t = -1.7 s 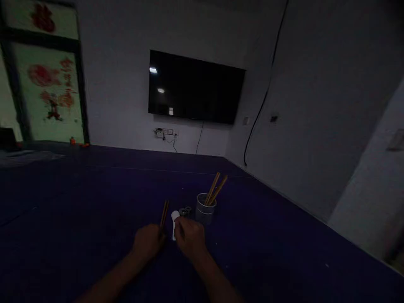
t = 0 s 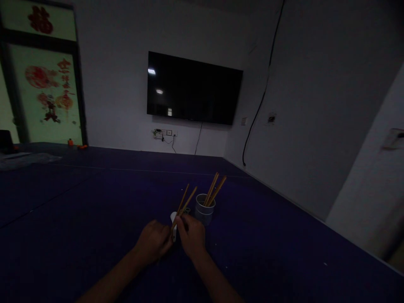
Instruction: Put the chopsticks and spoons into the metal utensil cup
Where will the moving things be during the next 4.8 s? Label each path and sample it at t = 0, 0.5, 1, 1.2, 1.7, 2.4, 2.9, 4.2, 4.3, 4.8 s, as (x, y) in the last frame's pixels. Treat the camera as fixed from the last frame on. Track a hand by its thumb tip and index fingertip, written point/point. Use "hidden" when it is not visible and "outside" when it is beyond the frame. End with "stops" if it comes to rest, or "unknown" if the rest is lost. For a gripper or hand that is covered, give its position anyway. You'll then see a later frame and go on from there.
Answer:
pair of wooden chopsticks: (181, 210) (208, 207) (227, 199) (221, 197) (219, 197) (216, 192) stops
right hand: (177, 217)/(176, 222) (208, 205)/(201, 208) (224, 198)/(219, 200) (218, 197)/(214, 204) (214, 198)/(216, 200) (189, 209)/(191, 206) (200, 207)/(201, 204) (206, 205)/(208, 208) stops

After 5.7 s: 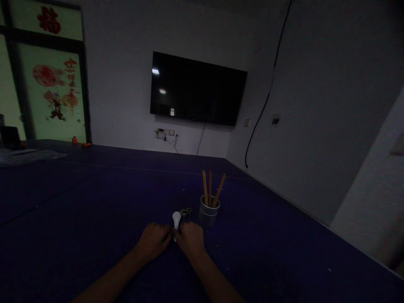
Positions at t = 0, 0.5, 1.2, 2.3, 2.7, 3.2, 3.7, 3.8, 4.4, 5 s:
white ceramic spoon: (176, 222) (176, 223) (171, 223) (221, 201) (218, 204) (217, 205) (215, 205) stops
left hand: (170, 234)/(167, 239) (170, 234)/(167, 239) (163, 227)/(169, 218) (168, 222)/(169, 207) (168, 222)/(169, 207) (168, 223)/(170, 208) (168, 223)/(170, 209) (168, 223)/(171, 209) (168, 224)/(171, 212) (168, 225)/(171, 214)
right hand: (176, 230)/(181, 234) (176, 232)/(179, 235) (173, 231)/(175, 234) (229, 203)/(229, 199) (226, 201)/(229, 197) (224, 200)/(225, 197) (220, 200)/(218, 204) (220, 200)/(218, 204) (215, 200)/(214, 208) (210, 202)/(211, 209)

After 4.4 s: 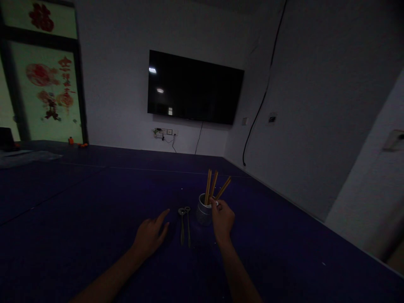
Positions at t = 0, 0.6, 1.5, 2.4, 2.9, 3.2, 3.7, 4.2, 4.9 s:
metal spoon: (182, 226) (182, 226) (182, 226) (182, 219) (173, 226) (169, 220) (183, 209) (221, 199) (215, 200)
left hand: (166, 223)/(169, 211) (167, 224)/(169, 213) (169, 225)/(168, 229) (169, 226)/(166, 234) (164, 227)/(171, 218) (163, 223)/(167, 222) (167, 225)/(171, 214) stops
right hand: (212, 198)/(212, 206) (208, 200)/(209, 208) (180, 229)/(184, 228) (186, 228)/(185, 231) (173, 228)/(172, 233) (176, 219)/(172, 218) (186, 208)/(180, 211) (232, 199)/(225, 201) (218, 198)/(213, 204)

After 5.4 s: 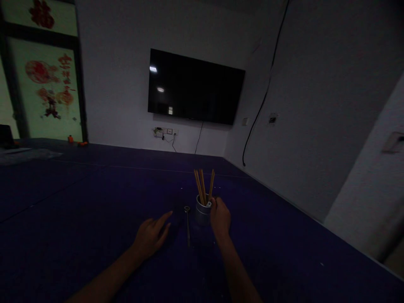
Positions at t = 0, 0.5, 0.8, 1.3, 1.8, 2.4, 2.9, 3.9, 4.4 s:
metal spoon: (188, 226) (188, 226) (188, 226) (188, 219) (187, 215) (167, 217) (181, 208) (216, 200) (213, 201)
left hand: (168, 225)/(172, 213) (168, 226)/(172, 215) (169, 227)/(172, 224) (169, 227)/(172, 227) (168, 227)/(172, 225) (161, 222)/(168, 217) (166, 222)/(172, 206) (168, 224)/(173, 211) (169, 224)/(174, 212)
right hand: (213, 198)/(211, 205) (218, 199)/(216, 201) (214, 203)/(215, 196) (189, 227)/(189, 228) (190, 224)/(187, 226) (172, 222)/(167, 218) (183, 212)/(178, 210) (215, 199)/(209, 202) (209, 201)/(209, 199)

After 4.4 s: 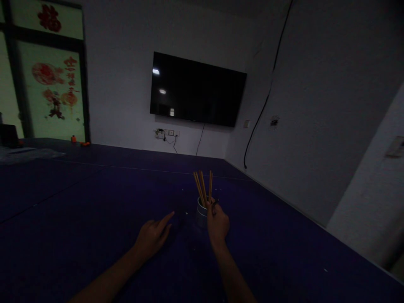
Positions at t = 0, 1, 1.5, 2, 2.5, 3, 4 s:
metal utensil cup: (203, 213) (207, 211) (209, 210) (228, 210) stops
left hand: (169, 226)/(174, 213) (169, 226)/(173, 213) (169, 226)/(174, 213) (169, 226)/(174, 214) (169, 227)/(174, 216) (169, 227)/(174, 215) (165, 230)/(166, 235)
right hand: (209, 203)/(210, 201) (197, 209)/(218, 202) (201, 209)/(214, 203) (217, 207)/(233, 206) (216, 207)/(236, 206) (220, 202)/(240, 198) (167, 228)/(169, 235)

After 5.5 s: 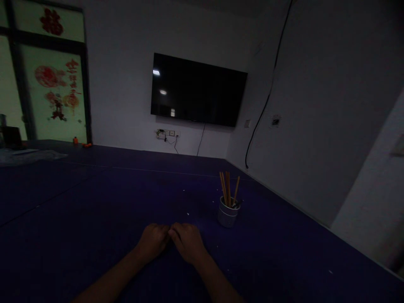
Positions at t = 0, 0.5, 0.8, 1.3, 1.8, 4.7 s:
metal utensil cup: (228, 214) (228, 214) (228, 214) (230, 211) (208, 208) (129, 196)
left hand: (166, 232)/(166, 239) (172, 229)/(167, 237) (174, 230)/(167, 238) (174, 229)/(167, 238) (175, 232)/(174, 223) (132, 171)/(129, 176)
right hand: (169, 230)/(171, 236) (188, 216)/(185, 212) (221, 201)/(248, 201) (220, 207)/(242, 208) (200, 208)/(214, 201) (173, 224)/(173, 217)

